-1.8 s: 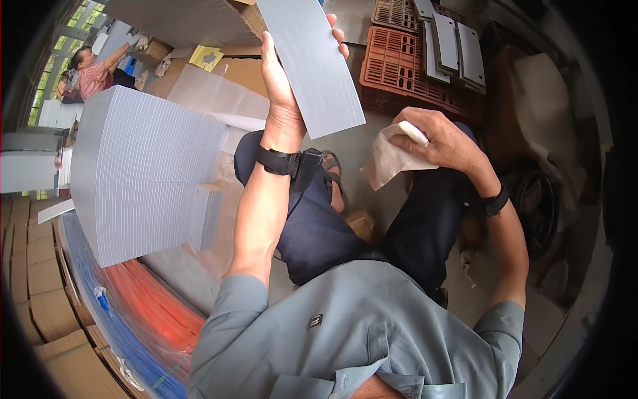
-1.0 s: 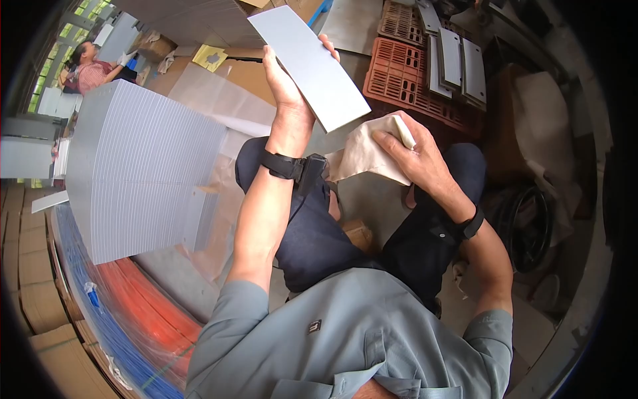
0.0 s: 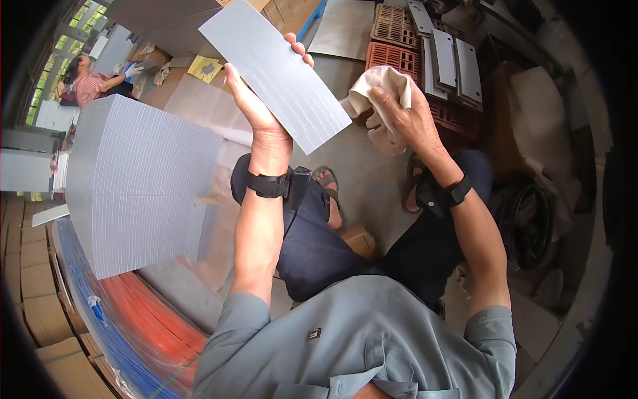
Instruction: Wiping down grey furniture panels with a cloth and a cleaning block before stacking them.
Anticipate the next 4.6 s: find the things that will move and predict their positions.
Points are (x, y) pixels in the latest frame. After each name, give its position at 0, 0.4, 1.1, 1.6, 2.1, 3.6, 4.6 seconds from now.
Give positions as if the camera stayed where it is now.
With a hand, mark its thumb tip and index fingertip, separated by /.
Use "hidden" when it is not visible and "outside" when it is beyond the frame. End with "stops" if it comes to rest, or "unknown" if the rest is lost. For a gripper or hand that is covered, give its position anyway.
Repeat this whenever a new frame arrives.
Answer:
grey panel with two holes: (276, 74) (287, 67) (323, 88) (315, 81) (313, 71) (196, 228) (202, 229)
cream wiping cloth: (381, 103) (335, 102) (376, 143) (385, 135) (394, 133) (375, 131) (396, 133)
left hand: (230, 64)/(279, 37) (253, 62)/(304, 41) (300, 65)/(301, 61) (288, 62)/(291, 55) (294, 87)/(301, 80) (193, 254)/(196, 261) (215, 233)/(219, 233)
right hand: (376, 91)/(383, 81) (351, 125)/(353, 99) (363, 105)/(353, 108) (375, 102)/(367, 108) (383, 105)/(378, 90) (370, 107)/(368, 106) (390, 113)/(388, 114)

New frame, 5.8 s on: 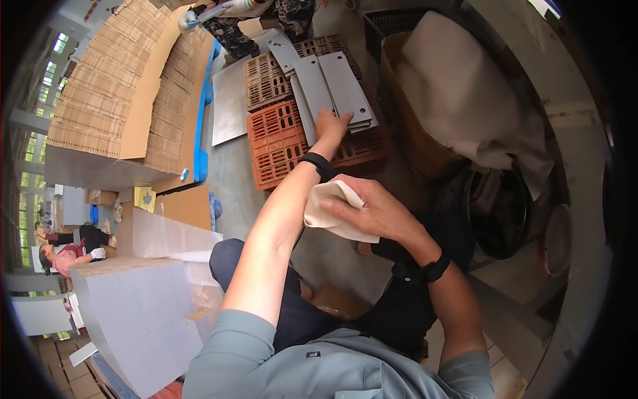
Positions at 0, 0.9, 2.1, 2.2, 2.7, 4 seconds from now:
grey panel with two holes: (317, 88) (334, 83) (263, 217) (259, 220) (241, 243) (247, 259)
cream wiping cloth: (334, 210) (332, 209) (326, 170) (315, 179) (279, 237) (258, 156)
left hand: (349, 115)/(326, 114) (341, 114)/(318, 112) (243, 283)/(239, 275) (242, 286)/(237, 278) (243, 293)/(245, 279) (243, 272)/(254, 258)
right hand: (325, 208)/(322, 196) (325, 204)/(324, 194) (317, 155)/(317, 148) (311, 165)/(308, 158) (247, 244)/(242, 225) (245, 150)/(246, 131)

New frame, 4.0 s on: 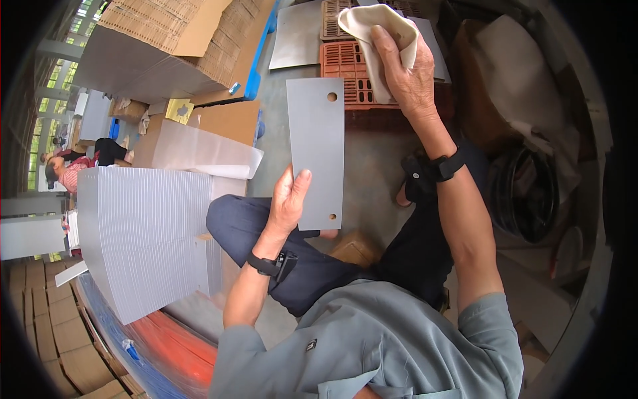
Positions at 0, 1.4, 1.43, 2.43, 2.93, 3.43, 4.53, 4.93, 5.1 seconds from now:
grey panel with two holes: (318, 153) (262, 108) (263, 108) (280, 107) (267, 139) (323, 159) (254, 132) (251, 134) (257, 133)
cream wiping cloth: (379, 45) (342, 152) (341, 152) (339, 167) (340, 108) (319, 72) (365, 216) (354, 149) (354, 158)
left hand: (307, 167)/(317, 159) (244, 131)/(260, 113) (245, 131)/(261, 112) (266, 130)/(279, 116) (263, 135)/(284, 119) (288, 152)/(342, 153) (220, 138)/(263, 108) (222, 137)/(263, 109) (227, 139)/(267, 110)
right hand: (372, 33)/(372, 23) (318, 148)/(316, 139) (317, 148)/(316, 139) (335, 191)/(326, 187) (338, 137)/(337, 120) (307, 84)/(302, 70) (367, 215)/(350, 211) (344, 144)/(345, 132) (345, 153)/(345, 140)

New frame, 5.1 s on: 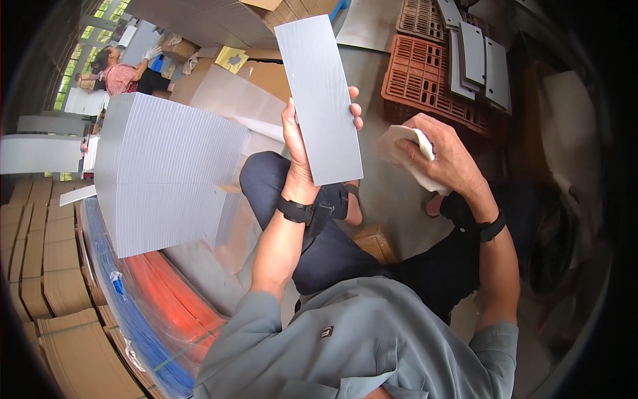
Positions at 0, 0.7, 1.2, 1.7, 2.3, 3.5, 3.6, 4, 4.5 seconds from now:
grey panel with two holes: (322, 100) (371, 143) (370, 133) (366, 141) (357, 122) stops
cream wiping cloth: (411, 155) (394, 100) (459, 76) (383, 66) (359, 94) (408, 79) (404, 87) (403, 89) (402, 93)
left hand: (289, 96)/(338, 80) (341, 121)/(383, 125) (335, 124)/(389, 132) (340, 114)/(393, 124) (324, 106)/(371, 107) (325, 110)/(379, 115) stops
right hand: (404, 147)/(407, 134) (383, 76)/(388, 64) (489, 35)/(481, 34) (380, 72)/(391, 48) (367, 123)/(377, 107) (391, 110)/(402, 82) (382, 121)/(391, 89) (386, 117)/(390, 104) (383, 121)/(388, 101)

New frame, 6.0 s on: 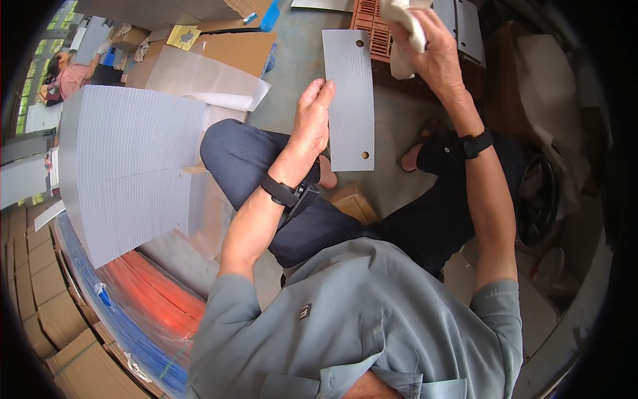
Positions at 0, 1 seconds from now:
grey panel with two holes: (350, 100) (211, 86)
cream wiping cloth: (402, 35) (380, 141)
left hand: (331, 82)/(339, 81) (196, 103)/(197, 93)
right hand: (390, 34)/(391, 19) (376, 140)/(363, 136)

